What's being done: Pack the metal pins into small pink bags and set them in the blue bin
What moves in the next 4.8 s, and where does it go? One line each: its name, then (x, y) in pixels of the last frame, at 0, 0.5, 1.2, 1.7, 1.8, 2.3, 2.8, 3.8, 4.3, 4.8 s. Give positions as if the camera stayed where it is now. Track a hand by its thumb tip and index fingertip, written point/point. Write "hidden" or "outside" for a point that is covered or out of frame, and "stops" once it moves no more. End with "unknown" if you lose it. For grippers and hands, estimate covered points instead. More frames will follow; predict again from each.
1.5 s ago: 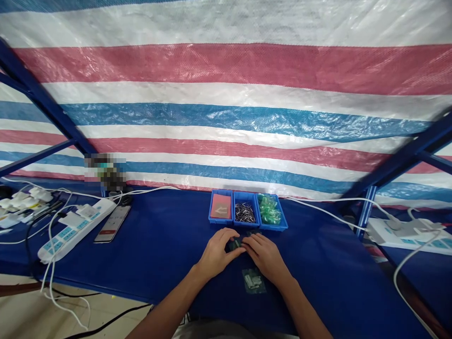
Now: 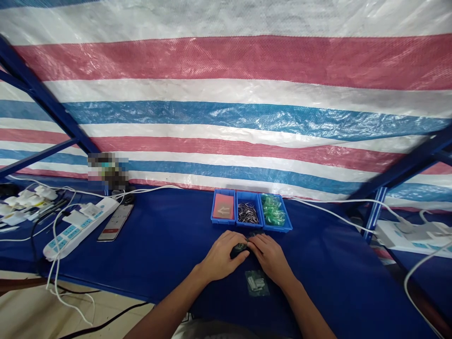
small translucent green bag of metal pins: (239, 249) (239, 248) (238, 247) (239, 244) (239, 244) (236, 244) (237, 245) (244, 241) stops
left hand: (248, 253)/(249, 245) (246, 252)/(249, 244) (244, 249)/(245, 244) (244, 248)/(239, 245) (245, 248)/(239, 246) (242, 242)/(240, 247) (244, 243)/(240, 245) (244, 243)/(247, 241) (243, 243)/(246, 243) (243, 242)/(244, 238)

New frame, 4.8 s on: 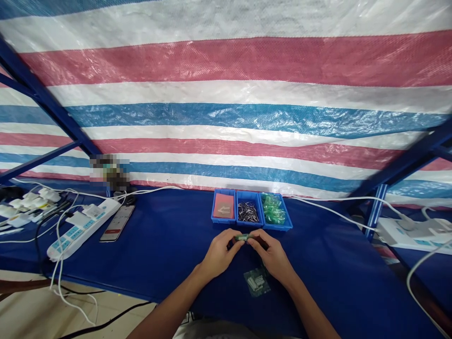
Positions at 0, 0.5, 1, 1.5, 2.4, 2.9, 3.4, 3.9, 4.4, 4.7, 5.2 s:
left hand: (243, 241)/(244, 237) (242, 242)/(238, 246) (244, 244)/(238, 249) (245, 246)/(243, 240) (242, 245)/(247, 234) stops
right hand: (250, 238)/(248, 241) (249, 238)/(249, 243) (249, 240)/(250, 245) (251, 238)/(250, 242) (252, 236)/(251, 240) (252, 236)/(251, 240) (252, 236)/(251, 241) (251, 236)/(250, 242) (251, 237)/(249, 241) (251, 237)/(249, 235) (253, 235)/(251, 225)

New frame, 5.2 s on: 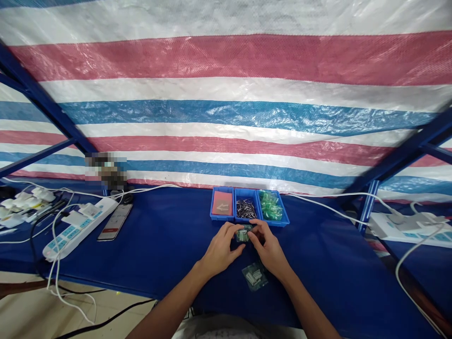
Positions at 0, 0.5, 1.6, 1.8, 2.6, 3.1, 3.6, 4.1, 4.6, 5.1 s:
left hand: (242, 245)/(245, 227) (242, 245)/(246, 226) (241, 245)/(246, 228) (241, 245)/(246, 228) (234, 230)/(230, 240) (234, 228)/(227, 239) (233, 227)/(227, 238) (240, 234)/(235, 243) (239, 234)/(234, 244) (241, 236)/(240, 237)
right hand: (251, 231)/(249, 222) (251, 232)/(250, 221) (250, 233)/(247, 227) (250, 232)/(247, 228) (248, 234)/(244, 228) (247, 236)/(244, 226) (247, 235)/(244, 226) (248, 234)/(247, 238) stops

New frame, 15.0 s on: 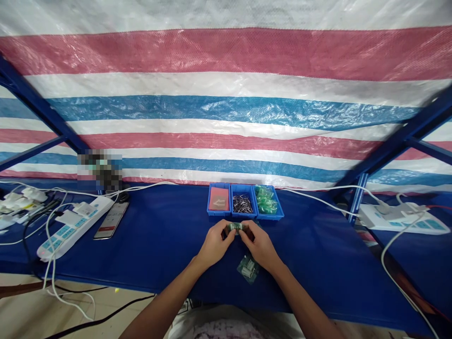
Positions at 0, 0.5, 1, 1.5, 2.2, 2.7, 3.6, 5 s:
small translucent green bag of metal pins: (235, 227) (238, 225) (238, 228) (238, 230) (241, 232) (236, 224) (240, 224) (254, 228)
left hand: (235, 229)/(236, 232) (232, 227)/(233, 218) (236, 230)/(238, 226) (237, 230)/(236, 233) (237, 232)/(241, 224) (233, 225)/(230, 233) (238, 230)/(236, 236) (239, 232)/(238, 237)
right hand: (242, 231)/(240, 230) (245, 227)/(245, 223) (247, 228)/(240, 224) (245, 227)/(241, 222) (248, 225)/(243, 222) (246, 226)/(245, 225) (246, 228)/(243, 227) (274, 211)/(267, 208)

